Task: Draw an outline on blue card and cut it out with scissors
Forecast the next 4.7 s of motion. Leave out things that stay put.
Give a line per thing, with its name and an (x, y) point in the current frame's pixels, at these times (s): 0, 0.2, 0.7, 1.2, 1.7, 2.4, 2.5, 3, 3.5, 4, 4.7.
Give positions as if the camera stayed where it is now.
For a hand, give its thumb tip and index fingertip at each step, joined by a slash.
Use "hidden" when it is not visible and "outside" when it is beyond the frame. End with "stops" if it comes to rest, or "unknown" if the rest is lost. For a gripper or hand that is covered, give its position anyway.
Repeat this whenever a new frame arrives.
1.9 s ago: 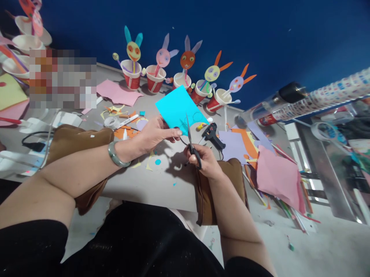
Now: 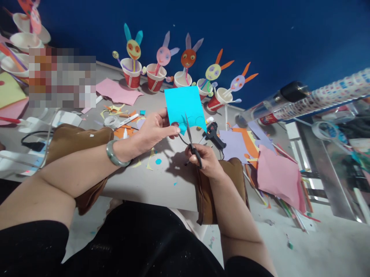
blue card sheet: (184, 108) (186, 108) (188, 108) (189, 110) (188, 110) (190, 113) (190, 113) (192, 113) (195, 114) (199, 113) (195, 117)
left hand: (185, 129)/(179, 121) (185, 129)/(179, 120) (188, 128)/(178, 124) (189, 130)/(177, 131) (188, 131)/(177, 131) (186, 130)/(176, 130) (186, 130)/(176, 129) (185, 129)/(176, 127) stops

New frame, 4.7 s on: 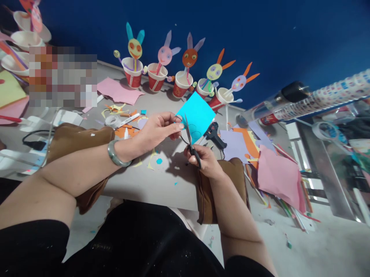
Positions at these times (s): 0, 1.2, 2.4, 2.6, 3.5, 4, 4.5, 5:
blue card sheet: (196, 117) (182, 117) (189, 115) (190, 114) (190, 118) (192, 120) (194, 120) (197, 122)
left hand: (190, 126)/(179, 125) (177, 115)/(173, 115) (177, 117)/(167, 119) (178, 116)/(167, 118) (185, 126)/(178, 125) (185, 130)/(181, 129) stops

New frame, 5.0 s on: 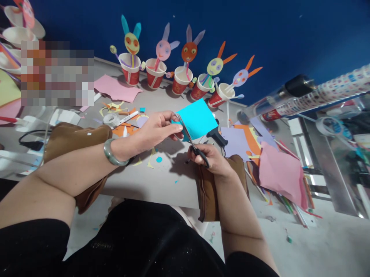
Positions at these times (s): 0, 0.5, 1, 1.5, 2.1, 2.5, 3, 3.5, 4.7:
black-handled scissors: (191, 142) (192, 142) (192, 142) (192, 142) (192, 142) (190, 143) (193, 142) (225, 127) (193, 140)
blue card sheet: (197, 119) (201, 118) (197, 120) (197, 120) (189, 126) (188, 127) (188, 135) (181, 148) (181, 148)
left hand: (185, 127)/(179, 127) (185, 127)/(179, 126) (185, 126)/(180, 126) (183, 126)/(180, 126) (183, 125)/(179, 125) (182, 126)/(180, 126) (181, 134)/(175, 132) (167, 153)/(166, 152) (183, 150)/(183, 147)
right hand: (194, 159)/(195, 160) (193, 159)/(196, 160) (192, 159)/(196, 160) (193, 159)/(196, 160) (193, 157)/(195, 160) (190, 156)/(194, 161) (195, 154)/(197, 160) (222, 136)/(211, 148) (184, 149)/(195, 152)

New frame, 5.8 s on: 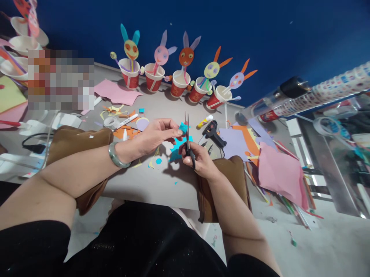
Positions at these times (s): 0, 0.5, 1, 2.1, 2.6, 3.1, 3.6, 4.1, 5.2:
left hand: (185, 132)/(176, 133) (185, 132)/(176, 132) (184, 132)/(176, 132) (182, 131)/(176, 131) (181, 130)/(175, 130) (180, 130)/(174, 130) (180, 129)/(174, 130) (181, 128)/(174, 129) (180, 126)/(173, 127)

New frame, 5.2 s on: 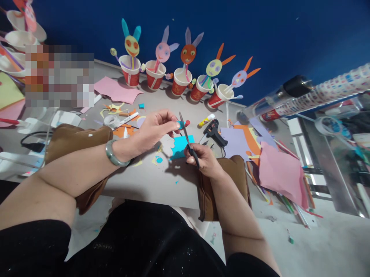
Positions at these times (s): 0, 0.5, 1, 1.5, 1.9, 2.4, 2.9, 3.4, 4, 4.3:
black-handled scissors: (188, 143) (188, 143) (189, 143) (196, 139) (202, 142) (209, 137) (211, 136) (211, 133) (210, 132) (208, 134)
small blue card cut-out: (181, 125) (180, 124) (180, 124) (179, 126) (170, 143) (161, 159) stops
left hand: (182, 124)/(175, 126) (183, 124)/(175, 124) (182, 124)/(175, 124) (180, 125)/(176, 127) (166, 153)/(165, 155) (169, 146)/(165, 146) (172, 146)/(172, 148) (172, 143)/(172, 142) (174, 144)/(176, 142) (177, 146)/(178, 136)
right hand: (184, 158)/(190, 159) (184, 158)/(190, 159) (184, 158)/(190, 159) (191, 149)/(193, 153) (204, 160)/(196, 158) (208, 154)/(198, 154) (209, 150)/(199, 153) (208, 147)/(200, 152) (205, 146)/(197, 150) (203, 147)/(196, 150)

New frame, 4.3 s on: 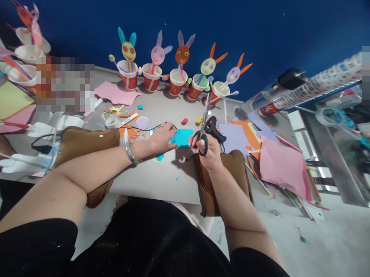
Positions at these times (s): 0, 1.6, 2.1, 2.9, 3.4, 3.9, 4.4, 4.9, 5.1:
black-handled scissors: (203, 129) (214, 129) (211, 128) (195, 133) (187, 137) stops
blue card sheet: (182, 138) (195, 122) (190, 128) (165, 95) (162, 96) (172, 107) stops
left hand: (176, 144)/(177, 134) (192, 148)/(182, 138) (188, 141)/(180, 142) (177, 107)/(173, 116) (177, 108)/(174, 115) (182, 120)/(178, 123) (184, 122)/(179, 126) stops
right hand: (199, 141)/(194, 146) (199, 135)/(195, 136) (196, 135)/(197, 141) (185, 143)/(189, 144) (181, 150)/(186, 151) (184, 149)/(185, 151) (184, 148)/(186, 152) stops

